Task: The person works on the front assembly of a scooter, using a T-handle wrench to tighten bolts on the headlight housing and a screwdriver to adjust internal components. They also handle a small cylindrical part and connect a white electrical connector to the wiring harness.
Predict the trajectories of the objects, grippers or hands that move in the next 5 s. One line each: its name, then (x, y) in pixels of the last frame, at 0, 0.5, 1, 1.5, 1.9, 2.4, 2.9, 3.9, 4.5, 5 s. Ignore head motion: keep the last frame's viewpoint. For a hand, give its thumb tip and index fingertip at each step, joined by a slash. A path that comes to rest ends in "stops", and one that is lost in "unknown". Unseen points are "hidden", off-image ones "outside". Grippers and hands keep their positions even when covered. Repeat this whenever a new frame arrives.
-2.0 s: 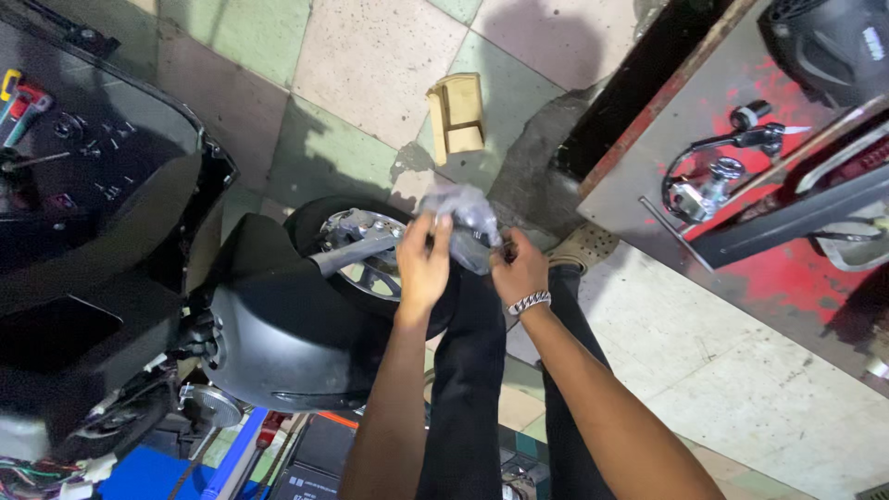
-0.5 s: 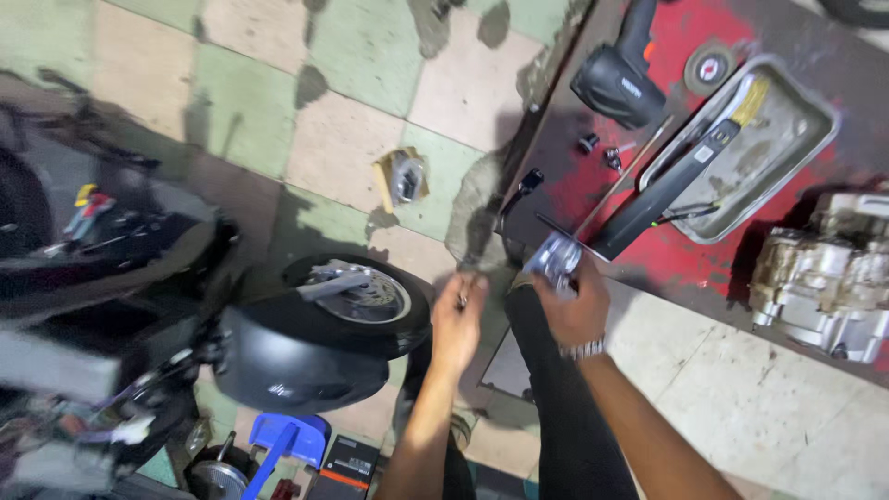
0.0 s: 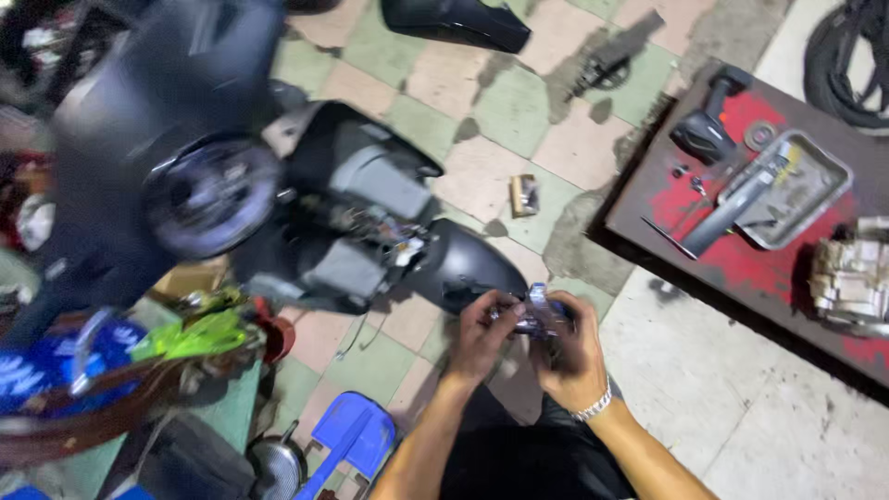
silver ignition switch with black cable: (535, 314) (384, 365) (330, 231) (327, 261) (323, 275) (310, 315) (311, 309) (318, 203) (319, 200) (324, 205)
small round metal cap: hidden hidden hidden hidden hidden (277, 246) (305, 183) hidden hidden hidden
left hand: (515, 308)/(518, 309) (343, 338)/(351, 340) (311, 232)/(313, 241) (277, 231)/(290, 232) (277, 269)/(287, 258) (269, 227)/(272, 238) (294, 168)/(302, 193) (279, 252)/(290, 256) (292, 199)/(305, 216) (306, 204)/(317, 218)
right hand: (537, 343)/(546, 306) (392, 354)/(403, 392) (325, 252)/(340, 251) (337, 253)/(337, 276) (318, 285)/(334, 280) (308, 313)/(305, 311) (297, 316)/(315, 312) (289, 211)/(329, 198) (289, 205)/(323, 189) (291, 207)/(317, 188)

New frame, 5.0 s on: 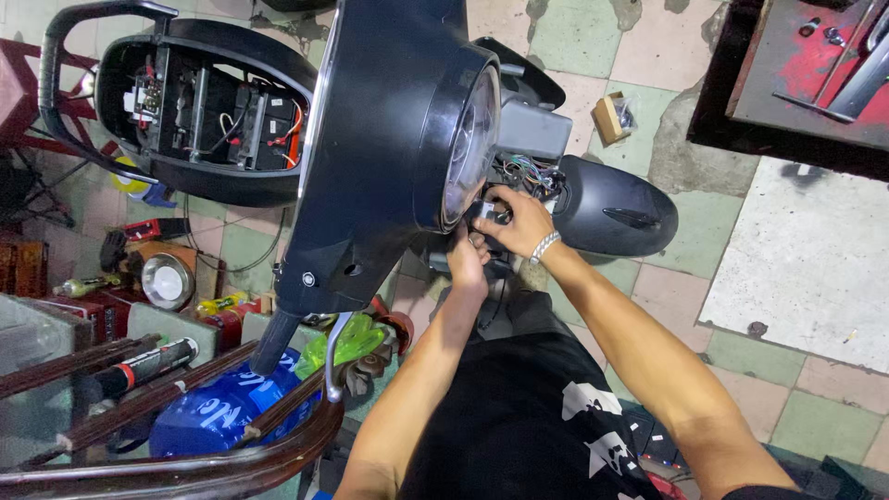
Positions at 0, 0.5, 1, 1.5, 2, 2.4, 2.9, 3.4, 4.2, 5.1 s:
left hand: (461, 220)/(475, 229) (453, 221)/(467, 229) (467, 212)/(473, 218) (469, 220)/(479, 224) (488, 232)/(488, 218) (485, 222)/(482, 207) (465, 209)/(460, 210) (461, 208)/(457, 206) (462, 205)/(452, 202) (469, 206)/(456, 203)
right hand: (477, 223)/(489, 196) (465, 226)/(483, 197) (494, 221)/(526, 205) (487, 206)/(485, 213) (485, 201)/(492, 214) (490, 200)/(484, 208) (496, 194)/(483, 209) stops

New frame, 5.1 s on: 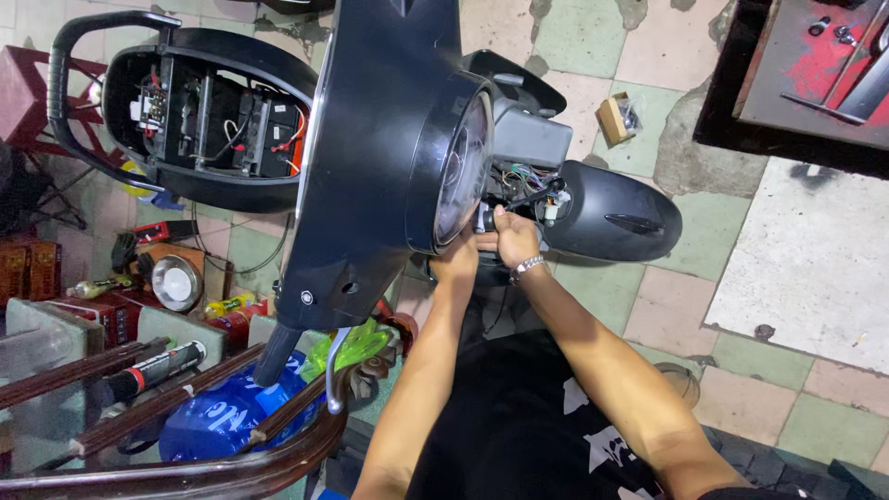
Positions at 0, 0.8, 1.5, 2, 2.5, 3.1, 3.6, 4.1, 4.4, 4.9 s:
silver ignition switch with black cable: (483, 218) (485, 219) (478, 219) (482, 220) (481, 222) (478, 216) (461, 221) stops
metal T-handle wrench: (843, 64) (843, 64) (843, 64) (843, 64) (843, 64) (843, 64) (843, 64) (843, 64) (843, 64) (780, 86)
left hand: (467, 215)/(454, 210) (472, 215)/(464, 209) (461, 213)/(451, 209) (463, 211)/(450, 206) (461, 229)/(462, 223) (462, 219)/(469, 223) (469, 262)/(466, 257) (641, 248)/(639, 245) (663, 212)/(661, 216) (624, 232)/(624, 237)
right hand: (500, 206)/(483, 218) (500, 208)/(486, 220) (496, 208)/(480, 221) (496, 209)/(479, 222) (517, 231)/(509, 227) (493, 234)/(489, 230) (492, 234)/(486, 236) (649, 261)/(625, 273) (707, 199)/(719, 206) (716, 149)/(729, 154)

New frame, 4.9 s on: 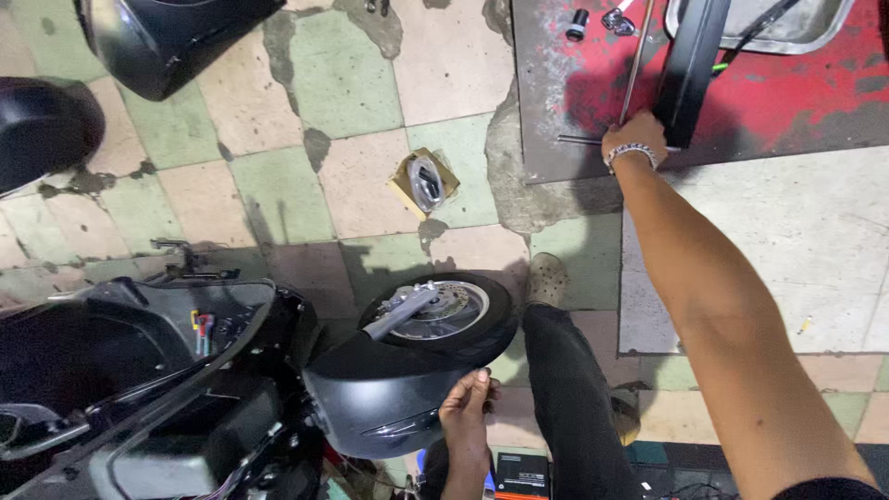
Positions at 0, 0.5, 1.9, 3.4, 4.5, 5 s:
metal T-handle wrench: (635, 69) outside outside outside outside outside
left hand: (484, 373)/(489, 373) (426, 432)/(435, 415) outside outside outside outside
right hand: (610, 128)/(634, 124) (562, 423)/(571, 378) outside outside outside outside

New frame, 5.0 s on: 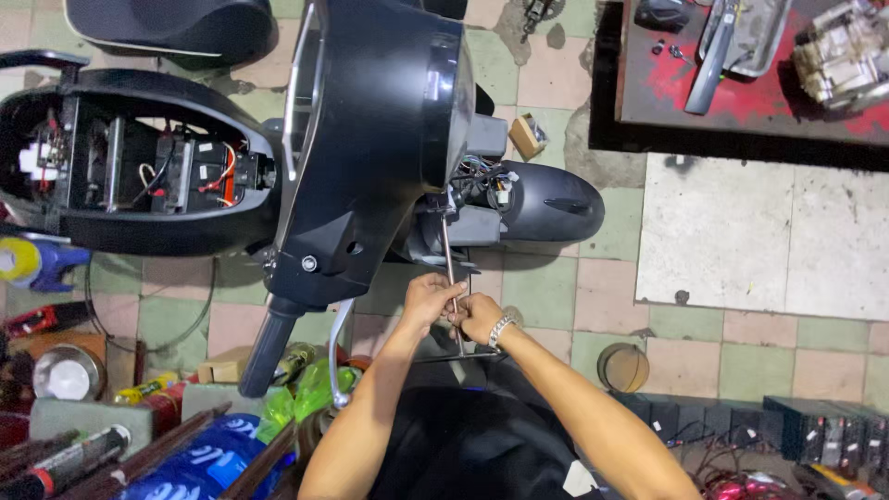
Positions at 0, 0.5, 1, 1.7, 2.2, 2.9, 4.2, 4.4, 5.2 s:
left hand: (463, 284)/(456, 287) (462, 283)/(453, 288) (464, 285)/(462, 290) (464, 285)/(463, 291) (470, 282)/(461, 294) (460, 305)/(464, 302) (465, 295)/(472, 294) (451, 289)/(459, 286) (438, 281)/(452, 278)
right hand: (451, 314)/(451, 322) (450, 322)/(445, 320) (459, 316)/(460, 324) (456, 328)/(462, 335) (453, 321)/(465, 318) (458, 322)/(452, 327) (469, 338)/(468, 355) (453, 331)/(456, 346) (438, 320)/(441, 321)

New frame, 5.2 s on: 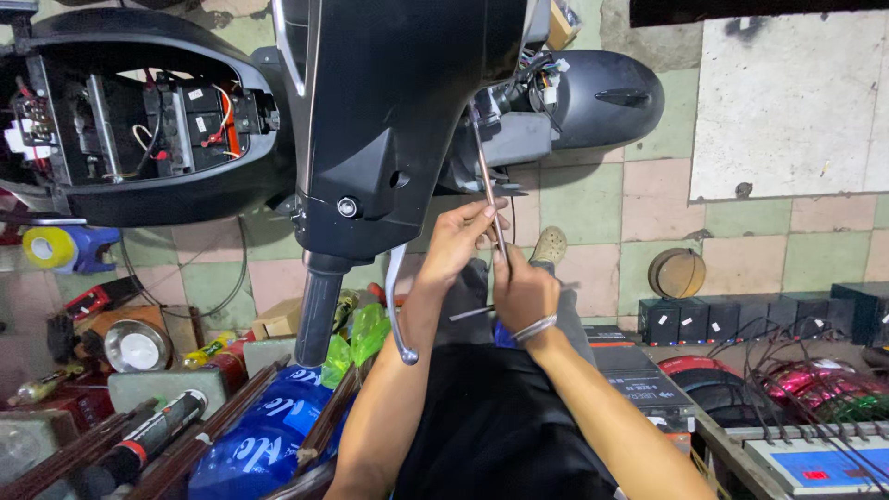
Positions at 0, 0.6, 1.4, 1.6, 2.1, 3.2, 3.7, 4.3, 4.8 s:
metal T-handle wrench: (492, 206) (501, 212) (504, 209) (522, 202) (528, 203) (796, 106) (725, 6) outside outside
left hand: (493, 211)/(507, 205) (506, 213)/(502, 214) (506, 216)/(508, 223) (514, 213)/(515, 223) (517, 210)/(519, 217) (629, 213)/(632, 207) (664, 104)/(660, 105) (656, 133)/(648, 139) (547, 262)/(541, 258)
right hand: (499, 254)/(500, 255) (501, 311)/(534, 283) (523, 304)/(515, 317) (500, 316)/(531, 278) (507, 279)/(524, 271) (668, 236)/(669, 228) (685, 95)/(696, 81) (659, 29)/(670, 11) (571, 185)/(562, 179)

